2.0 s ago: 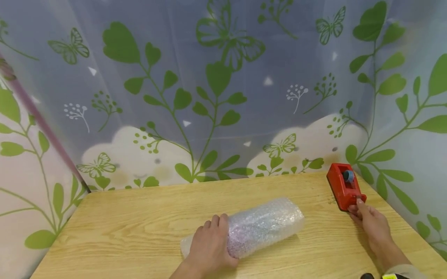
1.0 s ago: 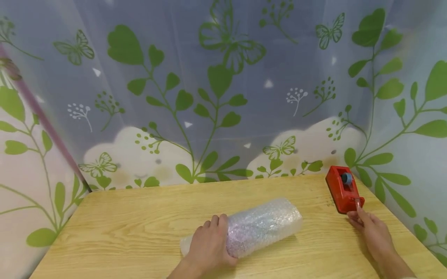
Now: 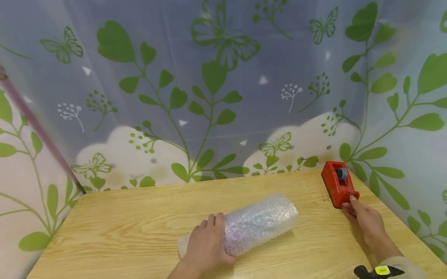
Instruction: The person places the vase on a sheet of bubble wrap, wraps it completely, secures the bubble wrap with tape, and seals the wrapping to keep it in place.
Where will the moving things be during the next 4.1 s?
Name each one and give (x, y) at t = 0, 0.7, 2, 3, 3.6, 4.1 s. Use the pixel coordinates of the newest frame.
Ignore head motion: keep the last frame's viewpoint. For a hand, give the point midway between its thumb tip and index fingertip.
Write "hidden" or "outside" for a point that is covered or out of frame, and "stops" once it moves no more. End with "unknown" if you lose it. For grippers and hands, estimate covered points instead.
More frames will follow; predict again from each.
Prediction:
right hand: (340, 197) (341, 196) (352, 203) (352, 199) (356, 218) unknown

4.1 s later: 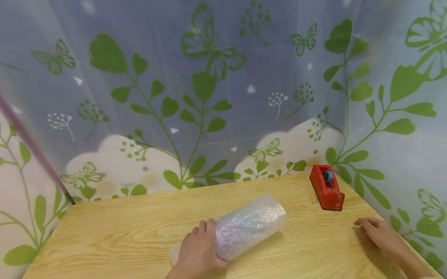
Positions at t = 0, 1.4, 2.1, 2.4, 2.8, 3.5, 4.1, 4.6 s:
strip of clear tape: hidden hidden hidden (334, 201) (333, 203) (294, 225) (235, 231) (234, 222)

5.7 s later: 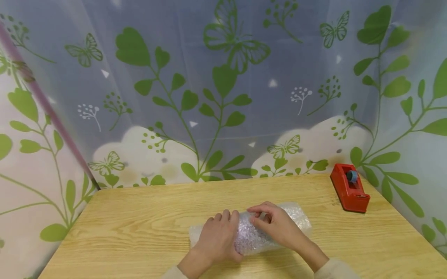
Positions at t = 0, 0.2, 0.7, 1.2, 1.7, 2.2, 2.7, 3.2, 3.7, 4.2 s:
left hand: (238, 234) (239, 231) (241, 228) (239, 230) (241, 229) (245, 228) stops
right hand: (248, 211) (247, 212) (250, 205) (247, 214) (247, 213) (249, 210) (249, 221) stops

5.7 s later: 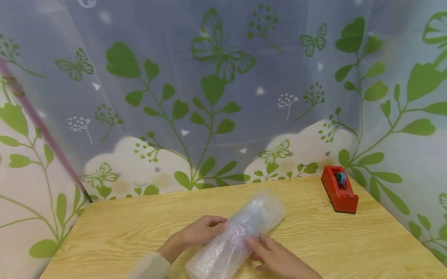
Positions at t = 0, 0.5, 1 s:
vase rolled in bubble wrap: (237, 238) (236, 228) (237, 224)
left hand: (228, 218) (226, 214) (225, 208)
right hand: (251, 233) (244, 210) (244, 203)

